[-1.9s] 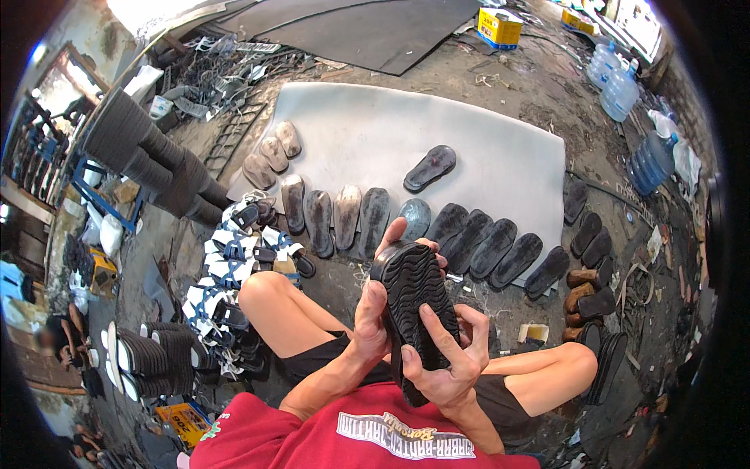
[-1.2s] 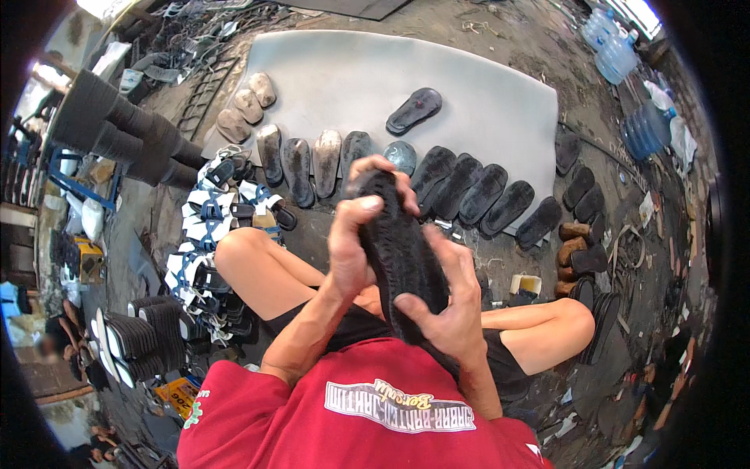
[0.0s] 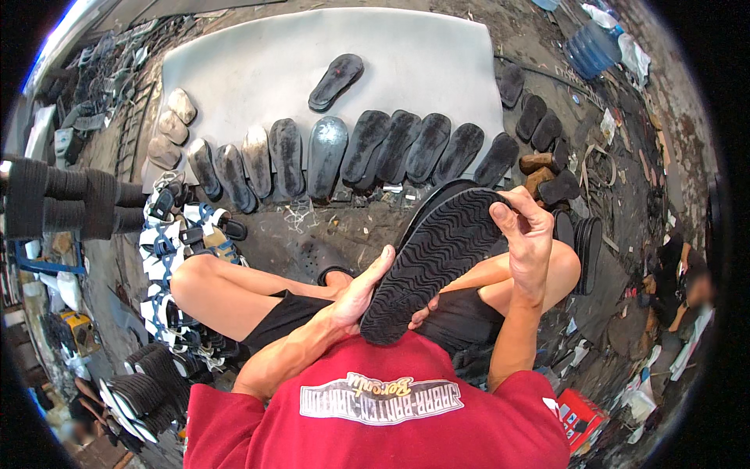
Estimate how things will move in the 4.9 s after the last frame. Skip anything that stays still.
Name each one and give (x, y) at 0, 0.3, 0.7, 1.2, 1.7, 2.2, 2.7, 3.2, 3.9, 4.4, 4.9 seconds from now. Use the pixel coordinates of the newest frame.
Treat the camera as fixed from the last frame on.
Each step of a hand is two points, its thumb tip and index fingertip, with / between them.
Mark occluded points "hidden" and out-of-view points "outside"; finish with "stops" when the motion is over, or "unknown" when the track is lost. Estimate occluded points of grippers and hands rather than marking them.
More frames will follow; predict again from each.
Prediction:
black sandal sole with wavy tread: (431, 258) (430, 259) (427, 261) (425, 260) (402, 282) (399, 290) (387, 246) (384, 243) (382, 220) (389, 194) (389, 164)
left hand: (383, 241)/(438, 278) (385, 244)/(439, 280) (387, 245)/(442, 283) (387, 247)/(435, 279) (358, 241)/(430, 223) (359, 241)/(425, 234) (373, 159)/(369, 180) (366, 166)/(363, 197) (333, 198)/(353, 191) (342, 209)/(362, 228) (345, 197)/(360, 199)
right hand: (489, 209)/(489, 197) (488, 211)/(488, 196) (485, 212)/(486, 196) (472, 207)/(477, 194) (431, 245)/(452, 223) (431, 249)/(465, 220) (405, 183)/(404, 200) (412, 180)/(396, 197) (429, 188)/(403, 198) (426, 188)/(409, 209) (415, 200)/(401, 196)

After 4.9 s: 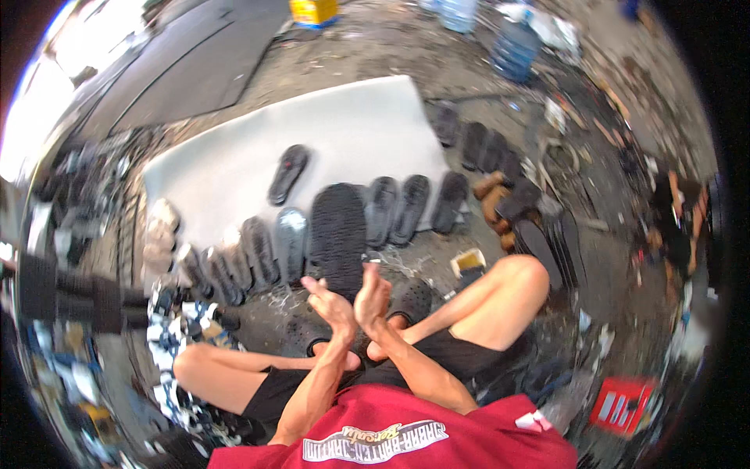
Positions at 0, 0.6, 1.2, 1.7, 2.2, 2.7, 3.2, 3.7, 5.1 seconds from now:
black sandal sole with wavy tread: (337, 240) (553, 207) (533, 237) stops
thin black treaded outsole with red mark: (288, 174) (288, 174) (272, 179) (276, 162) (320, 286) (433, 279) (395, 292) (300, 309) (309, 316)
smooth black sandal footbed: hidden hidden hidden hidden (318, 282) (299, 288) (233, 299) (264, 313) (286, 327)
left hand: (305, 279)/(323, 277) (331, 236)/(342, 250) (269, 193)/(242, 190) (276, 188)/(254, 181) (301, 307)/(313, 254) (267, 317)/(253, 239) (187, 277)/(195, 231) (217, 299)/(244, 235) (247, 275)/(265, 241)
right hand: (362, 265)/(355, 265) (557, 246)/(574, 215) (542, 265)/(550, 250) (513, 210)/(517, 201) (336, 302)/(335, 259) (442, 271)/(409, 265) (409, 269)/(373, 271) (314, 358)/(309, 306) (316, 345)/(309, 292)

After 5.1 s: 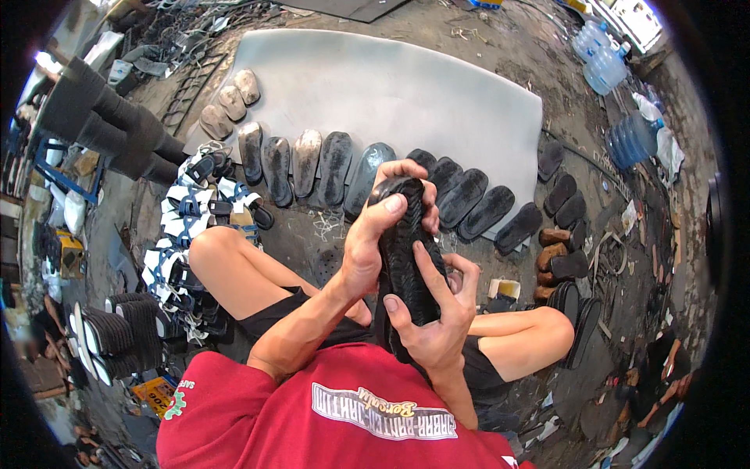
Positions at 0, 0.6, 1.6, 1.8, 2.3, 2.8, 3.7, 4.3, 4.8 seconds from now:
thin black treaded outsole with red mark: (408, 267) (454, 284) (459, 298) (449, 303) (434, 309) (433, 313) (433, 272) (427, 245) (432, 225)
smooth black sandal footbed: (384, 267) (454, 256) (452, 278) (444, 285) (433, 293) hidden hidden hidden hidden
left hand: (390, 195)/(417, 171) (392, 245)/(440, 258) (432, 275)/(463, 316) (440, 276)/(468, 304) (426, 263)/(475, 257) (431, 251)/(450, 260) (445, 203)/(428, 230) (398, 194)/(405, 227) (396, 201)/(404, 234)
right hand: (392, 298)/(424, 245) (526, 263)/(526, 253) (509, 260)/(513, 252) (487, 266)/(512, 248) (466, 288)/(485, 275) (484, 273)/(474, 271) (476, 212)/(456, 240) (483, 231)/(459, 234) (456, 233)/(434, 253)

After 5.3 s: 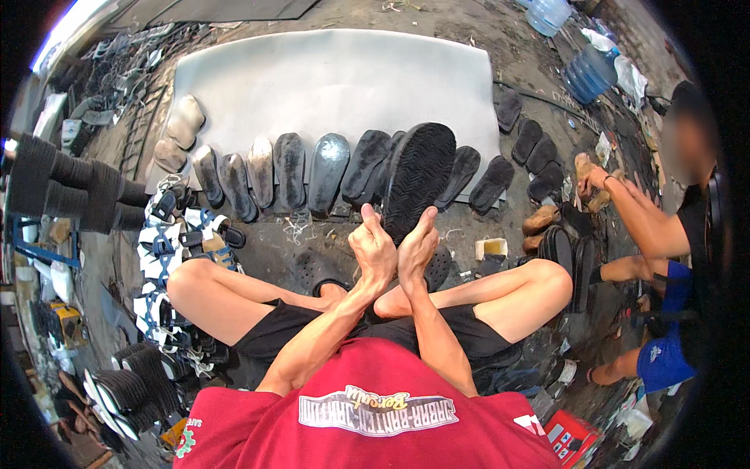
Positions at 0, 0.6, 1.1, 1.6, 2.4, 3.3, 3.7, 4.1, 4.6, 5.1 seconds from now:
thin black treaded outsole with red mark: (417, 181) (397, 215) (399, 227) (403, 216) (569, 261) hidden hidden hidden hidden hidden
smooth black sandal footbed: hidden (375, 210) (377, 226) (391, 214) (572, 259) hidden hidden hidden (588, 266) (588, 266)
thin black treaded outsole with glossy back: (209, 177) (209, 177) (209, 177) (209, 177) (209, 177) (209, 177) (204, 173) (201, 148) (377, 189) (417, 239)
smooth black sandal footbed: hidden hidden hidden hidden hidden hidden hidden (205, 145) (353, 176) (382, 210)
left hand: (367, 204)/(380, 232) (356, 187)/(371, 191) (371, 195)/(370, 200) (372, 200)/(365, 195) (387, 212)/(390, 214) (246, 190)/(231, 203) (221, 188)/(210, 200) (209, 157)/(195, 167) (362, 168)/(353, 151) (395, 193)/(387, 173)
right hand: (433, 207)/(413, 228) (415, 224)/(415, 230) (401, 251)/(409, 254) (405, 265)/(443, 211) (565, 288)/(580, 272) (533, 217)/(534, 216) (534, 220)/(537, 219) (529, 214)/(530, 213) (383, 215)/(391, 166) (385, 285)/(384, 256)

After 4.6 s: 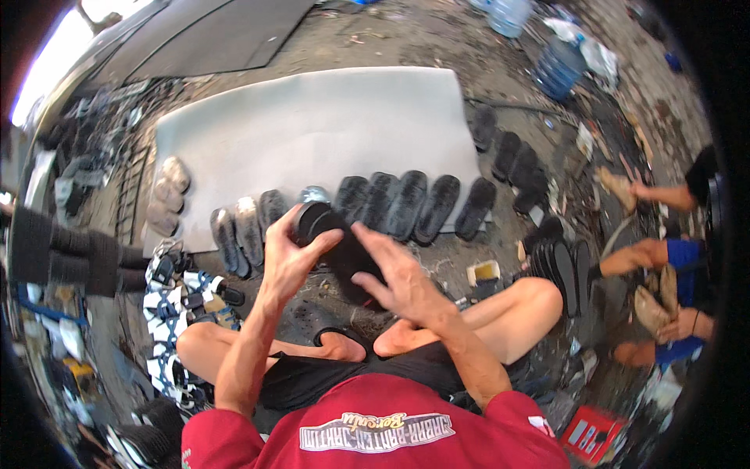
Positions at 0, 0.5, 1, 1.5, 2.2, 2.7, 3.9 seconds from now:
thin black treaded outsole with glossy back: (346, 260) (394, 300) (434, 298) (394, 286) (285, 321) (280, 321) (309, 322)
smooth black sandal footbed: (328, 240) (359, 270) (317, 299) (305, 306) (297, 309) (303, 312) (331, 320)
left hand: (335, 232)/(325, 214) (368, 254)/(360, 232) (281, 246)/(310, 220) (255, 262)/(276, 229) (253, 294)/(271, 237) (263, 290)/(292, 232) (295, 243)/(294, 227)
right hand: (362, 272)/(361, 226) (372, 337)/(369, 309) (439, 279)/(420, 241) (409, 264)/(389, 283) (336, 353)/(340, 303) (335, 351)/(337, 301) (355, 323)/(353, 277)

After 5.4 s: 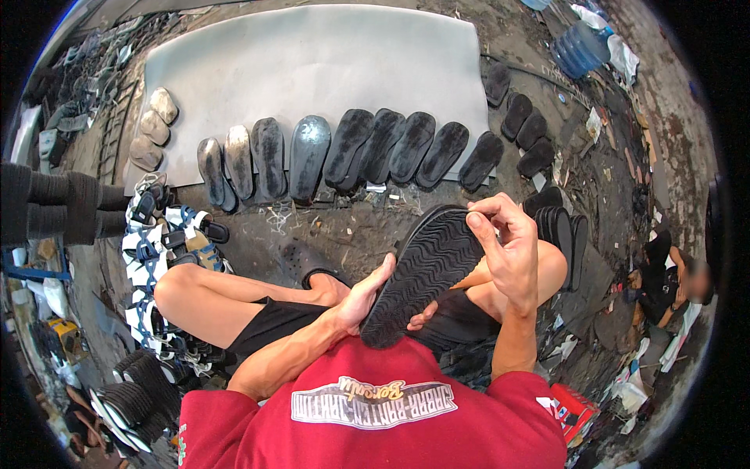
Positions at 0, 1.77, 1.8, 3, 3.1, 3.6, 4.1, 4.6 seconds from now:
thin black treaded outsole with glossy back: (424, 272) (375, 301) (375, 301) (368, 290) (367, 290) (370, 257) (375, 252) (383, 226)
left hand: (386, 249)/(440, 287) (364, 268)/(398, 243) (362, 268)/(395, 242) (382, 255)/(395, 232) (380, 249)/(396, 230) (371, 173)/(367, 196) (365, 169)/(364, 197) (340, 197)/(359, 220)
right hand: (471, 216)/(473, 218) (406, 263)/(421, 244) (405, 263)/(422, 242) (398, 245)/(410, 238) (398, 242)/(405, 237) (398, 185)/(393, 209) (401, 172)/(397, 194) (422, 185)/(402, 213)

